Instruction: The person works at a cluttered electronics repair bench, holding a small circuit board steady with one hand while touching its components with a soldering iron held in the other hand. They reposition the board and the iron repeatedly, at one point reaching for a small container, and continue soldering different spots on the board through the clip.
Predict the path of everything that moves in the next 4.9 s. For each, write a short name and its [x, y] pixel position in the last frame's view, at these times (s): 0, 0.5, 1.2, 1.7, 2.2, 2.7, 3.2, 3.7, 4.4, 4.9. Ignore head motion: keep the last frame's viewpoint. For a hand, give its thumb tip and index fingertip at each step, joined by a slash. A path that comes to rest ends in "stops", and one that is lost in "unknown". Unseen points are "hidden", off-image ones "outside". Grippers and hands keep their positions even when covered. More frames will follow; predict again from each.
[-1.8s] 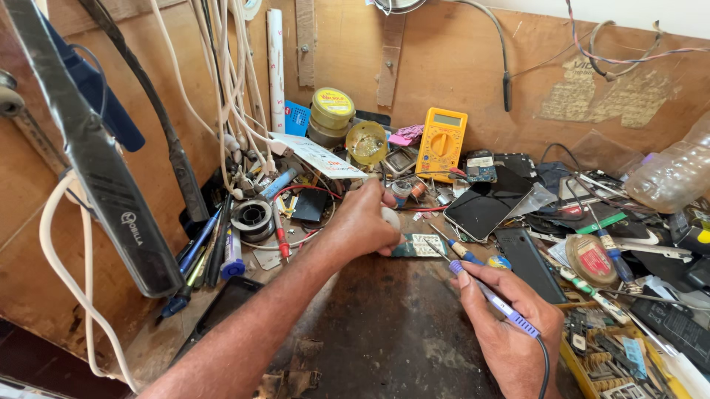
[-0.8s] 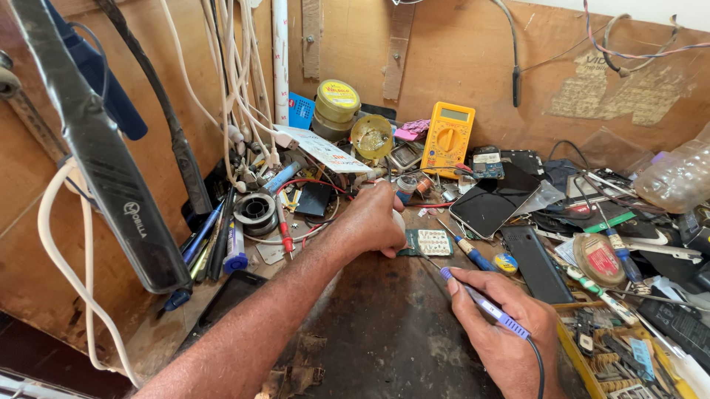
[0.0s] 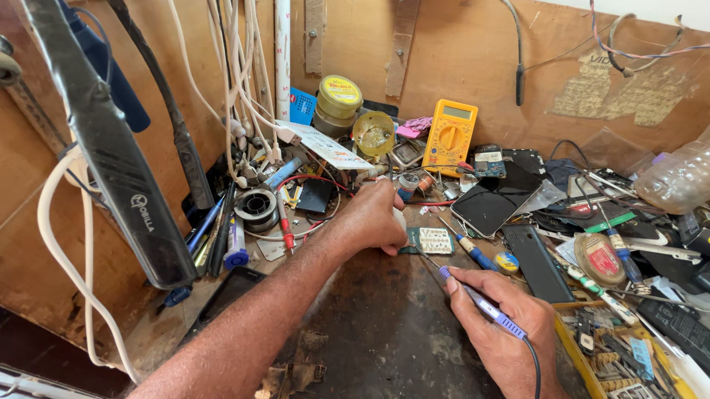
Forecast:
purple-handled soldering iron: [481, 301] [478, 301] [499, 294] [500, 293] [501, 294] [502, 295] [501, 296] [487, 301] [479, 302] [477, 304]
small white wire spool: [398, 221] [392, 219] [381, 221] [381, 223] [394, 232] [387, 246] hidden hidden hidden hidden
left hand: [400, 239]/[397, 209] [396, 240]/[390, 209] [396, 240]/[386, 207] [399, 231]/[393, 205] [406, 233]/[395, 222] [397, 229]/[389, 241] [398, 234]/[382, 237] [384, 233]/[376, 233] [391, 233]/[382, 234] [391, 233]/[383, 232]
right hand: [450, 287]/[455, 272] [449, 289]/[453, 274] [474, 278]/[475, 260] [474, 275]/[475, 260] [475, 276]/[476, 259] [475, 278]/[476, 261] [473, 277]/[474, 262] [456, 286]/[459, 272] [450, 289]/[455, 272] [448, 291]/[452, 274]

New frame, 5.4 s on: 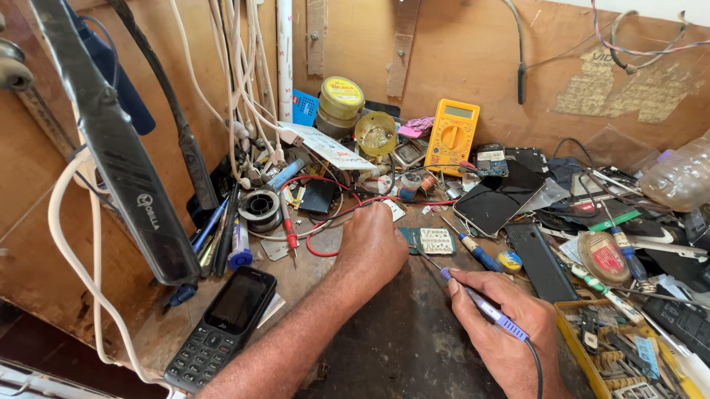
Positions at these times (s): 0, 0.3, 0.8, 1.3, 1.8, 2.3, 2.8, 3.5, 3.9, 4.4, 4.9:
right hand: [453, 290]/[456, 275] [452, 290]/[456, 275] [451, 291]/[453, 274] [455, 287]/[460, 270] [461, 283]/[464, 267] [450, 288]/[455, 270] [450, 290]/[455, 271] [446, 290]/[450, 274] [466, 280]/[466, 264] [461, 283]/[464, 267] [452, 290]/[456, 273]

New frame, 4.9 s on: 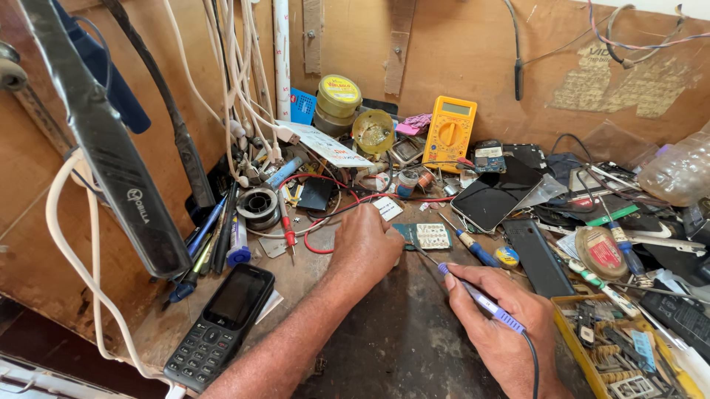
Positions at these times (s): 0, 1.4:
purple-handled soldering iron: [479, 297] [495, 291]
small white wire spool: [396, 258] [378, 233]
left hand: [388, 233]/[380, 234] [386, 213]/[376, 219]
right hand: [450, 286]/[454, 269] [470, 272]/[472, 257]

